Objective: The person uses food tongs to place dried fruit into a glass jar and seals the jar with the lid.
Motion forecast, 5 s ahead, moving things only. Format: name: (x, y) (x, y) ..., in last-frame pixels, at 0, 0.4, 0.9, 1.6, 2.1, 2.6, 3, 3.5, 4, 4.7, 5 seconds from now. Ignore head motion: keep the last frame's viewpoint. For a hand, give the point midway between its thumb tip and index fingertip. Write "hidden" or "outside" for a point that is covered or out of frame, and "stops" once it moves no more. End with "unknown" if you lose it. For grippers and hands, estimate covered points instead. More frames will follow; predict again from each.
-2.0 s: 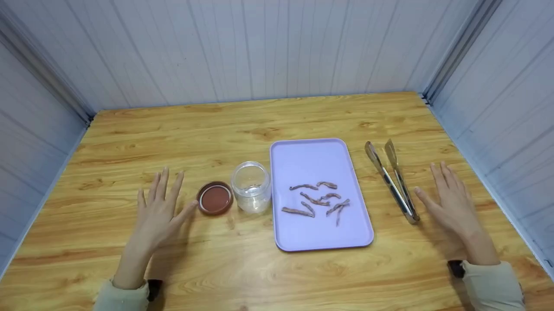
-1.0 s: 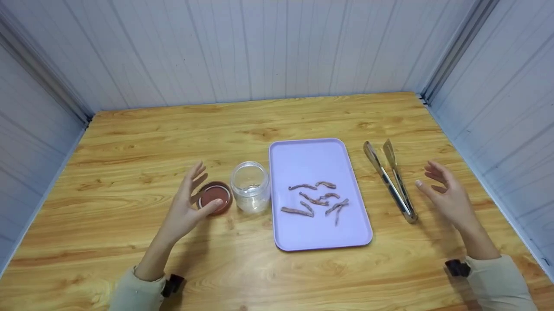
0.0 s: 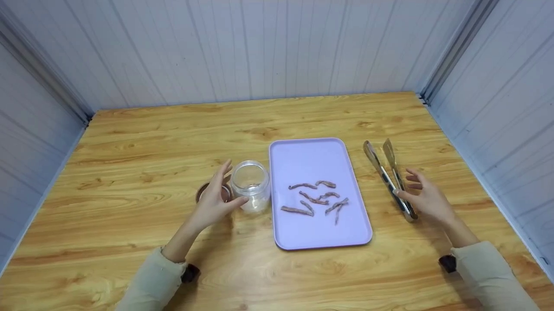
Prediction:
metal food tongs: (390, 179) (390, 179) (390, 178) (391, 170) (396, 166) (393, 169) (387, 179) (383, 187) (382, 199) (382, 204) (381, 205)
right hand: (398, 178) (393, 180) (390, 178) (401, 178) (404, 176) (402, 178) (395, 187) (392, 194) (394, 205) (395, 210) (395, 211)

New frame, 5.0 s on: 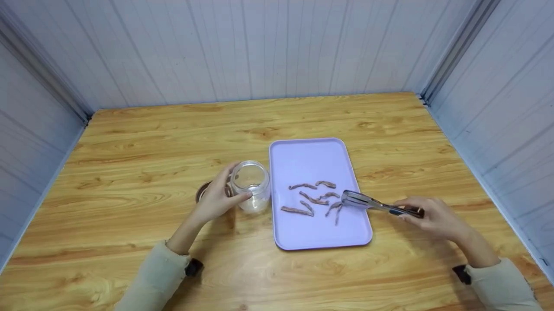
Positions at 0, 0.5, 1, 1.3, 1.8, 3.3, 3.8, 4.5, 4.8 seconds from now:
metal food tongs: (381, 206) (384, 201) (383, 190) (379, 182) (364, 170) (304, 165) (303, 169) (343, 173) (353, 181)
thin dried fruit strip: (336, 206) (334, 198) (331, 187) (325, 180) (313, 170) (253, 168) hidden hidden hidden
right hand: (395, 212) (396, 207) (397, 196) (393, 189) (378, 177) (317, 170) (317, 174) (355, 179) (366, 187)

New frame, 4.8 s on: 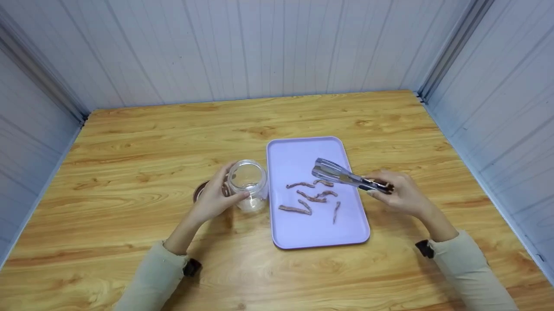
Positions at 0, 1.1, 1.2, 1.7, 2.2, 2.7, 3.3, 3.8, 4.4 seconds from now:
metal food tongs: (351, 179) (365, 187) (365, 188) (364, 188) (363, 188) (364, 188) (366, 182) (366, 174) (355, 170)
bent dried fruit strip: (323, 181) (323, 181) (323, 181) (323, 181) (323, 181) (325, 180) (326, 174) (322, 165) (310, 162)
right hand: (364, 185) (378, 193) (377, 193) (375, 193) (375, 193) (376, 193) (378, 189) (378, 181) (368, 177)

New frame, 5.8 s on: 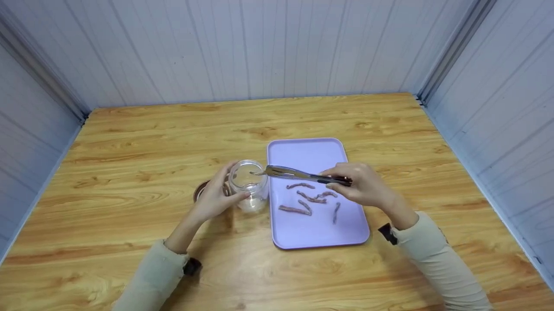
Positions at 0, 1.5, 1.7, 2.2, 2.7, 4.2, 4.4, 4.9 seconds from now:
metal food tongs: (308, 176) (349, 183) (358, 186) (370, 193) (370, 196) (368, 197) (369, 194) (370, 188)
curved dried fruit strip: (327, 194) (327, 194) (327, 194) (327, 194) (327, 194) (325, 192) (325, 190) (325, 182)
right hand: (320, 180) (361, 189) (370, 193) (383, 199) (382, 202) (382, 203) (383, 201) (384, 195)

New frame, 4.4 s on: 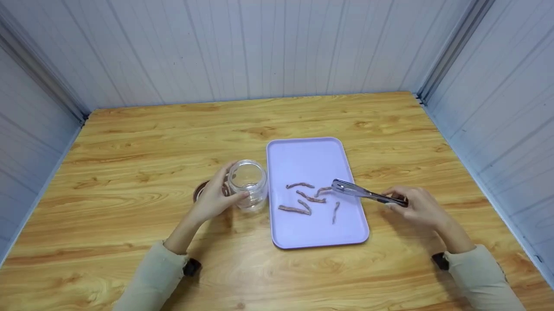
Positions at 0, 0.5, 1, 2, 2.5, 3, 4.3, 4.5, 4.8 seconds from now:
metal food tongs: (369, 194) (370, 187) (366, 180) (349, 164) (330, 158) (308, 164) (334, 172) (341, 175) (351, 177)
curved dried fruit strip: (325, 189) (325, 181) (321, 176) (299, 161) (279, 158) (258, 167) hidden hidden hidden
right hand: (382, 200) (383, 195) (381, 188) (362, 171) (344, 165) (322, 168) (347, 178) (355, 181) (365, 184)

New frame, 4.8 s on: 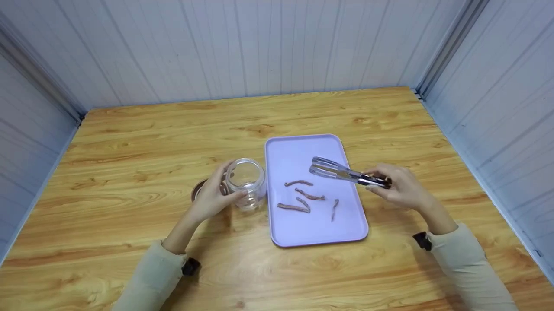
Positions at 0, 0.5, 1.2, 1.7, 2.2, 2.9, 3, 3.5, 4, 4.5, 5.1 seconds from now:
metal food tongs: (350, 175) (359, 184) (360, 197) (358, 198) (361, 194) (367, 178) (366, 174) (356, 163) (338, 152) (310, 161) (311, 166)
long dried fruit strip: (309, 196) (309, 196) (309, 196) (310, 197) (310, 194) (317, 179) (315, 177) (304, 166) (284, 155) (258, 168) hidden
right hand: (363, 181) (373, 190) (374, 201) (371, 203) (375, 200) (380, 184) (379, 181) (370, 170) (352, 159) (324, 165) (324, 169)

